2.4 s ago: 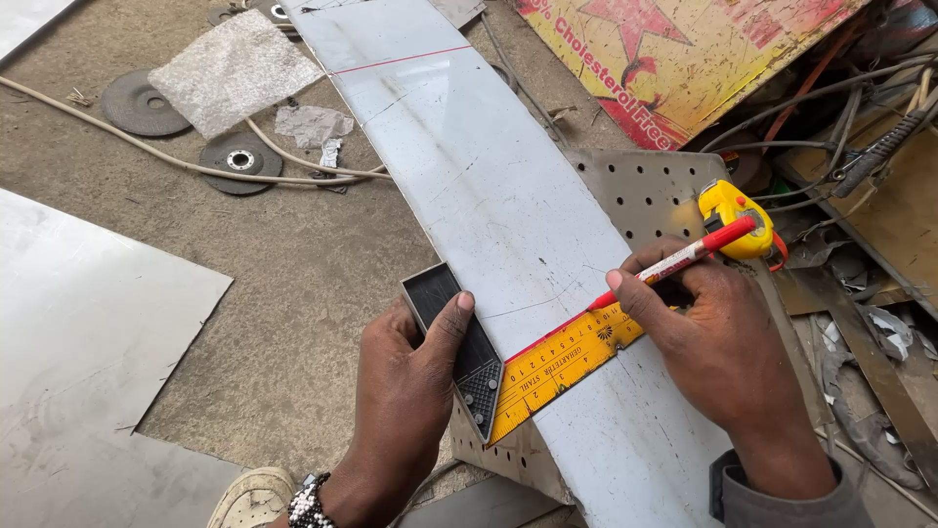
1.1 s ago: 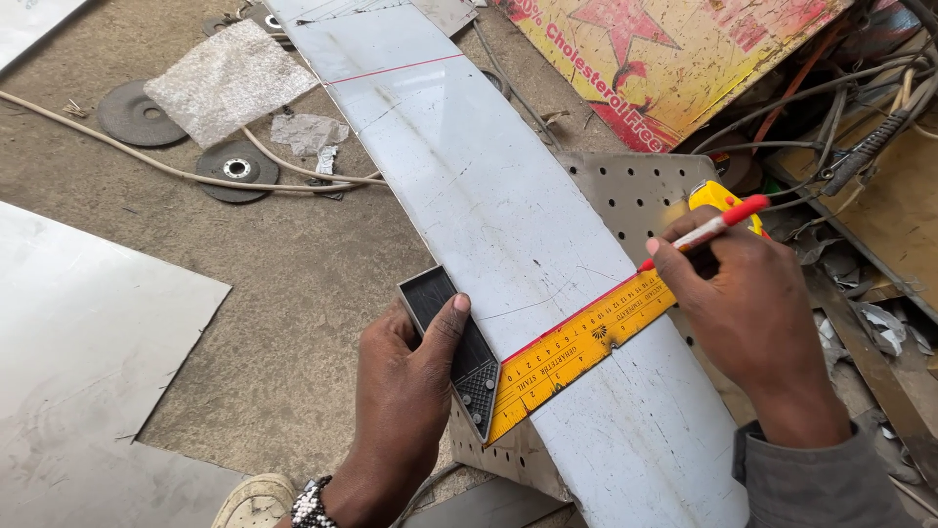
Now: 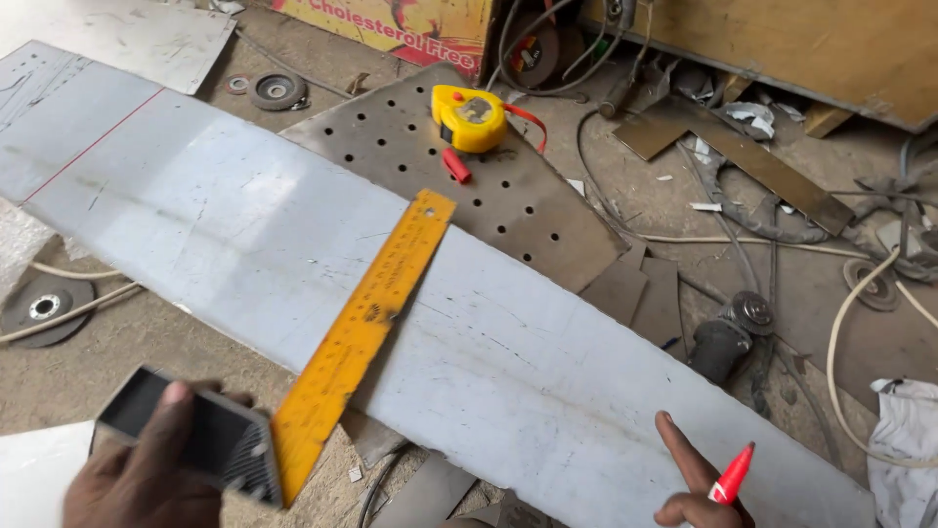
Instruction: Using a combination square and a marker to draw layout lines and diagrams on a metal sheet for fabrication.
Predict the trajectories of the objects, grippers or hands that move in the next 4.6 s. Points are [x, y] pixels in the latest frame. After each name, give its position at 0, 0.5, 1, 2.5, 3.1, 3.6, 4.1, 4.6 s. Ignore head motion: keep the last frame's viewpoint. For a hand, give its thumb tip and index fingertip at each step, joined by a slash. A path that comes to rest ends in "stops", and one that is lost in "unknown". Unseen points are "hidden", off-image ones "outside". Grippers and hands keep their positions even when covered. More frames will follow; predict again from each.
yellow try square with black handle: [325, 384] [660, 380] [726, 405] [698, 401] [750, 414] [707, 398] [698, 397] [690, 392]
red and white marker pen: [724, 491] outside outside outside outside outside outside outside
left hand: [196, 391]/[216, 398] [542, 438]/[507, 405] [691, 505]/[656, 461] [680, 512]/[713, 482] outside [698, 480]/[715, 489] [742, 479]/[752, 488] [740, 480]/[751, 493]
right hand: [664, 478]/[681, 410] [697, 504]/[714, 461] outside [681, 506]/[696, 512] outside outside outside [776, 527]/outside

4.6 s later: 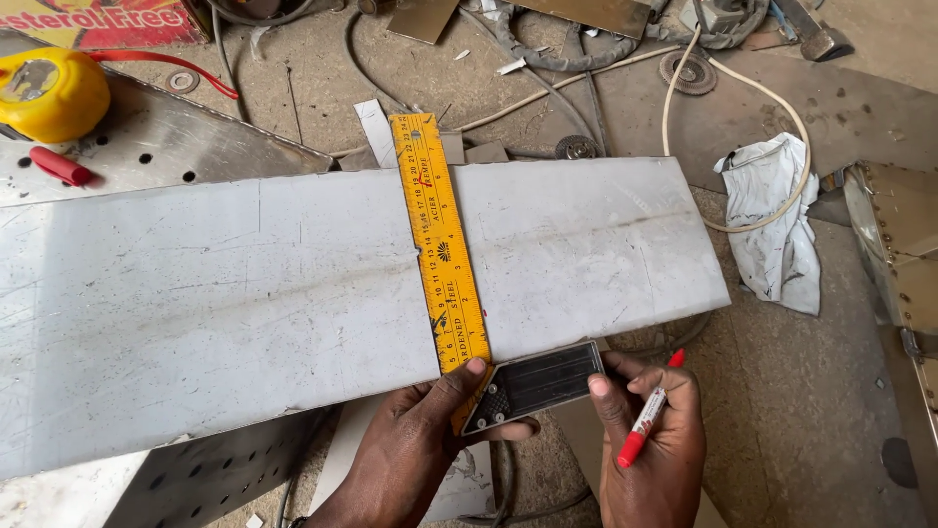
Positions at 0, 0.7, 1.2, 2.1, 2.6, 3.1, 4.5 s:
red and white marker pen: [651, 409] [651, 408] [651, 403] [515, 155] [507, 171] [535, 230] [640, 250]
left hand: [502, 370]/[532, 372] [500, 359]/[531, 368] [493, 355]/[524, 369] [489, 340]/[522, 364] [488, 349]/[518, 377] [484, 349]/[514, 381] [502, 347]/[505, 384]
right hand: [590, 382]/[623, 384] [577, 384]/[597, 381] [571, 384]/[585, 382] [514, 178]/[521, 186] [510, 200]/[512, 215] [525, 250]/[523, 268] [587, 264]/[571, 280]

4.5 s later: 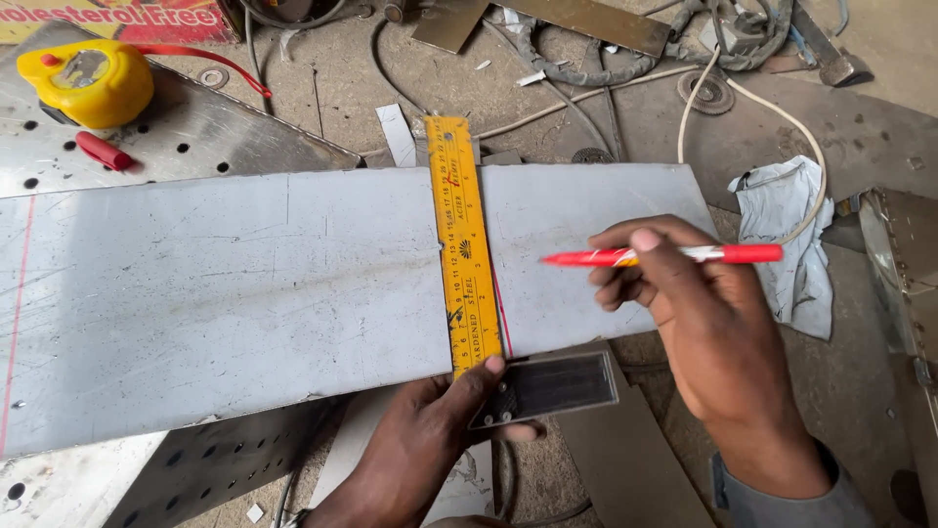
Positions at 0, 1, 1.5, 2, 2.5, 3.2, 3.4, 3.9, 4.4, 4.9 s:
yellow try square with black handle: [469, 289] [61, 198] [80, 197] [78, 202] [80, 204] outside outside outside outside outside
red and white marker pen: [663, 255] [564, 159] [554, 161] [606, 201] [594, 302] [451, 239] [72, 189] outside outside outside
left hand: [523, 343]/[523, 380] [103, 271]/[149, 320] [112, 270]/[116, 364] [107, 271]/[148, 330] [110, 270]/[132, 346] outside outside outside outside outside
right hand: [609, 266]/[592, 283] [502, 190]/[492, 205] [489, 189]/[481, 205] [524, 233]/[517, 242] [518, 321]/[518, 336] [354, 284]/[370, 267] [24, 280]/[41, 276] outside outside outside

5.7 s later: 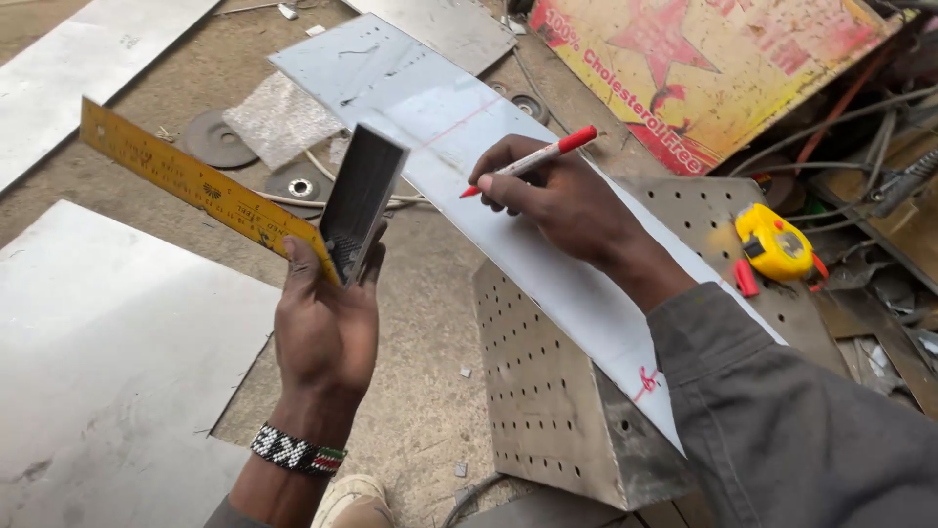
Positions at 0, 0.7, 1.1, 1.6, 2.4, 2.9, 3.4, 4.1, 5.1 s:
yellow try square with black handle: [246, 213] [249, 133] [248, 137] [249, 139] [326, 192] [381, 227] [525, 306] stops
red and white marker pen: [529, 161] [441, 92] [464, 77] [503, 57] [709, 264] [932, 380] [868, 462] [852, 451] [905, 443]
left hand: [286, 240]/[320, 205] [283, 166]/[315, 141] [279, 163]/[315, 141] [278, 161]/[313, 142] [357, 226]/[363, 202] [432, 289]/[487, 298] [606, 377]/[607, 325] [594, 379]/[596, 332] [596, 388]/[599, 339]
right hand: [483, 185]/[477, 182] [411, 121]/[403, 126] [433, 100]/[423, 105] [471, 84]/[469, 90] [637, 274]/[626, 284] [823, 354]/[814, 348] [797, 438]/[771, 437] [787, 434]/[765, 437] [829, 418]/[806, 411]

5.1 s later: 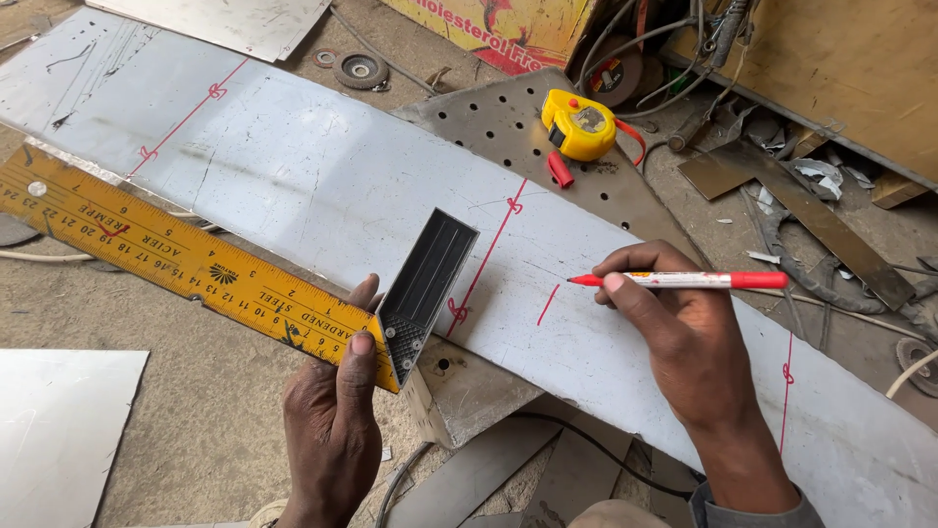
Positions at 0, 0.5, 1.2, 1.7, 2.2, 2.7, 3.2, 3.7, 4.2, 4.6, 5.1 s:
red and white marker pen: [677, 280] [657, 337] [660, 313] [662, 309] [646, 333] [635, 340] [680, 321] [647, 312] [676, 306] stops
right hand: [609, 281]/[597, 282] [587, 327]/[583, 333] [610, 293]/[593, 299] [603, 294]/[594, 297] [591, 325]/[581, 330] [581, 331]/[568, 334] [627, 305]/[612, 309] [606, 300]/[589, 294] [634, 290]/[616, 287] stops

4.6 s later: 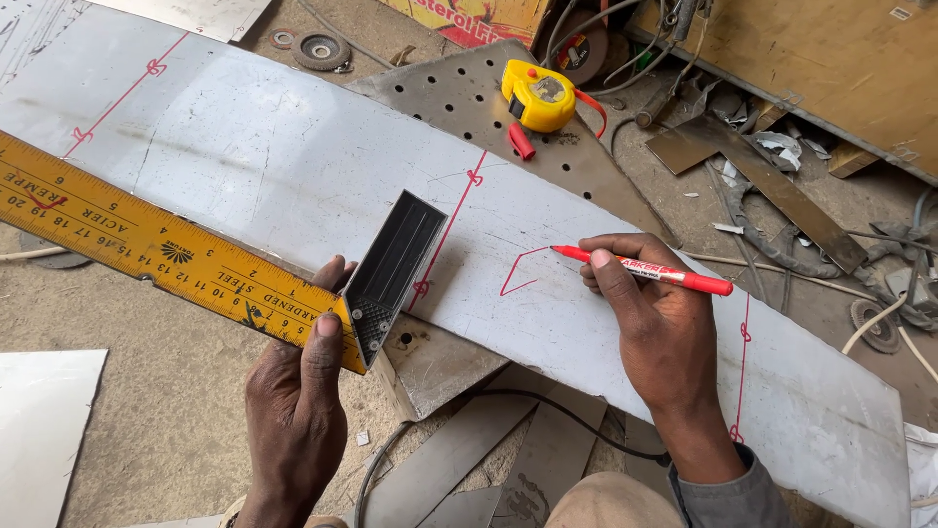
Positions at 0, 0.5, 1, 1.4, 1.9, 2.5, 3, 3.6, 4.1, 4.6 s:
red and white marker pen: [642, 268] [639, 271] [638, 280] [636, 284] [612, 246] [596, 244] [586, 239] [594, 239] [615, 234] [620, 235]
right hand: [599, 253]/[582, 252] [597, 260]/[581, 258] [594, 270]/[575, 275] [595, 274]/[574, 278] [569, 244]/[554, 251] [553, 241]/[539, 248] [541, 236]/[527, 242] [549, 233]/[537, 240] [574, 228]/[558, 231] [579, 229]/[563, 232]

